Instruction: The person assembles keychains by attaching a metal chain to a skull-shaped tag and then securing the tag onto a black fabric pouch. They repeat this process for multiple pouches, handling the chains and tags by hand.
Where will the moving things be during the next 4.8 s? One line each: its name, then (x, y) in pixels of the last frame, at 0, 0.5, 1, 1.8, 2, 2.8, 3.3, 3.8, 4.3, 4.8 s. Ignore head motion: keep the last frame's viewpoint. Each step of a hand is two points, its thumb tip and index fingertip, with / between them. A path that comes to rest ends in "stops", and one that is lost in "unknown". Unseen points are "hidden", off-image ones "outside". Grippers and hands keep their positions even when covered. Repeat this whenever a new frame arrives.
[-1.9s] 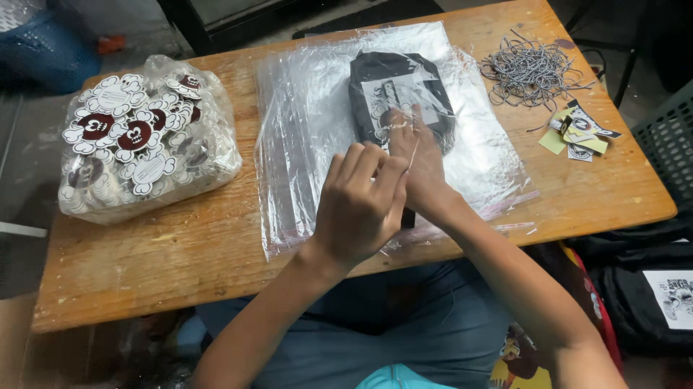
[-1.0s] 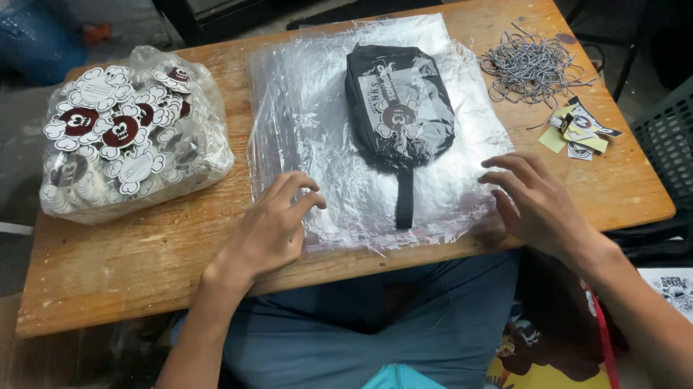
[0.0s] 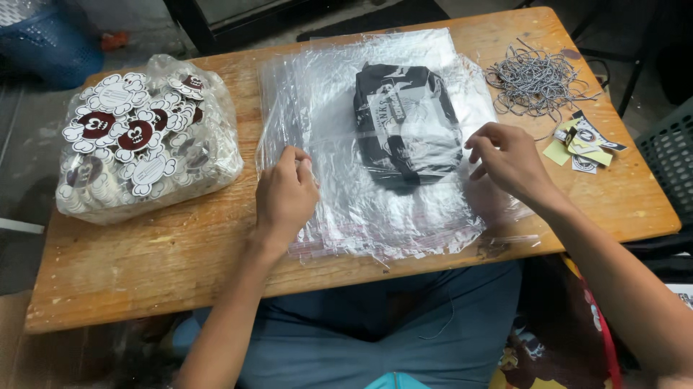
black fabric pouch with printed patch: (407, 121) (406, 122) (406, 114) (252, 356) outside outside outside hidden hidden hidden
clear plastic bag: (398, 124) (399, 124) (401, 119) (240, 325) outside outside outside hidden hidden hidden
black fabric pouch with cartoon patch: (677, 294) (677, 294) (677, 294) (677, 294) (677, 294) (677, 294) (677, 294) (677, 294) (677, 294) outside
left hand: (303, 162)/(308, 166) (382, 194)/(402, 164) (380, 175)/(396, 147) outside/(96, 358) outside outside outside outside/(422, 376) (655, 345)/(660, 328) (678, 346)/(660, 316)
right hand: (471, 140)/(464, 147) (468, 140)/(462, 150) (408, 178)/(406, 137) (383, 297)/(337, 262) (254, 378)/(218, 355) outside outside (536, 324)/(519, 308) (673, 370)/(692, 387) outside

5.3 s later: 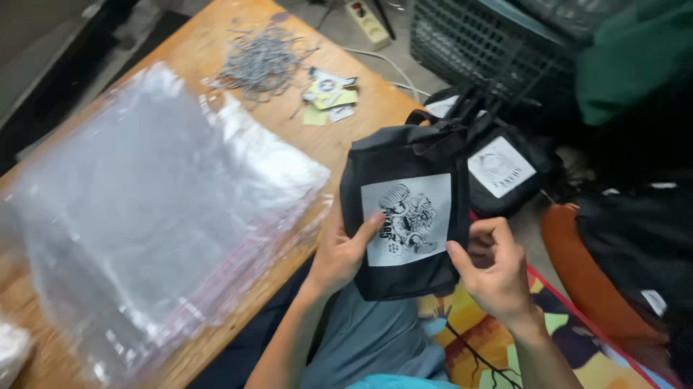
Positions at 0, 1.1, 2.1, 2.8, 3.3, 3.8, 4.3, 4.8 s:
black fabric pouch with cartoon patch: (406, 214) (147, 251) (155, 216) (155, 221) stops
short metal ball chain: hidden hidden hidden (226, 57) outside outside outside outside
left hand: (378, 210)/(371, 171) (25, 281)/(20, 248) (94, 264)/(61, 251) (108, 266)/(109, 258) (108, 263)/(111, 259) outside outside outside
right hand: (455, 246)/(475, 237) (134, 212)/(142, 199) (119, 166)/(150, 148) (221, 65)/(219, 56) outside outside outside outside

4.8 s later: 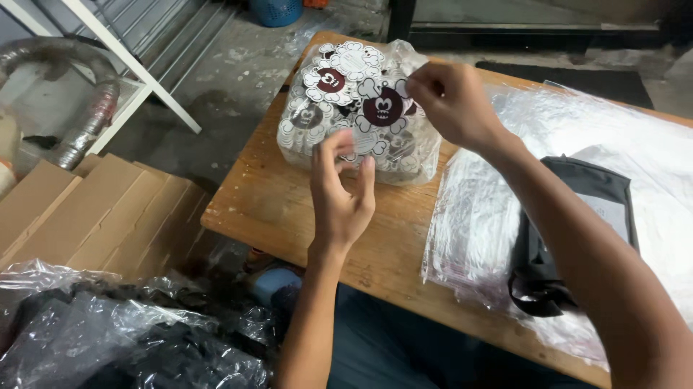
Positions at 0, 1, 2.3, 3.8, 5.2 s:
black fabric pouch with cartoon patch: (579, 227) (579, 227) (579, 227) (594, 231) (598, 231)
short metal ball chain: (409, 86) (636, 222) (615, 226) (595, 269) (591, 270)
skull-shaped tag: (382, 107) (579, 224) (551, 222) (606, 252) (610, 282)
left hand: (369, 159)/(353, 133) (605, 227)/(593, 234) (559, 225)/(593, 218) (598, 271)/(592, 257) (581, 274)/(592, 279)
right hand: (410, 85)/(407, 98) (644, 231)/(654, 224) (650, 224)/(639, 216) (606, 288)/(593, 280) (607, 270)/(605, 263)

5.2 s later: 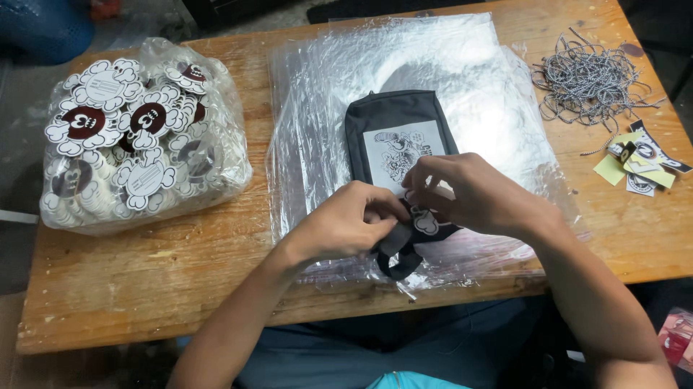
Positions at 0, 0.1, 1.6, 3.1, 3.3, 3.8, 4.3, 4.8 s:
short metal ball chain: (405, 207) (405, 209) (403, 179) (400, 180) (402, 181) (400, 182) (401, 190) (404, 178)
skull-shaped tag: (431, 207) (431, 206) (427, 207) (423, 218) (422, 221) (420, 217) (424, 221) (424, 213)
left hand: (394, 219)/(411, 215) (394, 217)/(409, 214) (399, 171)/(371, 146) (393, 179)/(397, 157) (394, 183)/(401, 158) (388, 179)/(397, 177) (390, 183)/(396, 196) (401, 180)/(408, 174)
right hand: (418, 201)/(414, 195) (417, 196)/(415, 191) (404, 167)/(398, 160) (407, 179)/(399, 179) (407, 180)/(394, 178) (406, 176)/(402, 171) (408, 188)/(413, 190) (404, 174)/(404, 188)

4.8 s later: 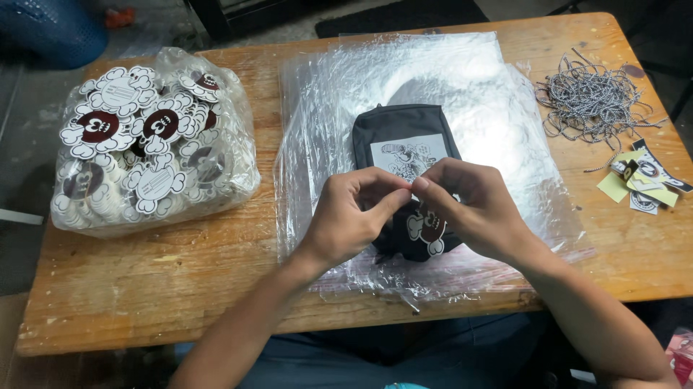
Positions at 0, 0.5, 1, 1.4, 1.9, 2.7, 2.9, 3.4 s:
short metal ball chain: (412, 190) (407, 191) (405, 195) (405, 198) (409, 189) (405, 193) (405, 193) (413, 214)
skull-shaped tag: (430, 225) (427, 230) (427, 220) (426, 225) (430, 225) (426, 222) (426, 222) (456, 222)
left hand: (408, 192)/(415, 187) (403, 189)/(408, 193) (402, 193)/(408, 194) (402, 191)/(406, 197) (403, 186)/(408, 185) (391, 192)/(396, 196) (392, 190)/(396, 193) (403, 218)/(401, 219)
right hand: (412, 186)/(411, 199) (411, 193)/(408, 187) (417, 194)/(410, 193) (411, 199)/(408, 196) (418, 188)/(415, 181) (430, 198)/(414, 198) (417, 204)/(412, 183) (439, 203)/(416, 195)

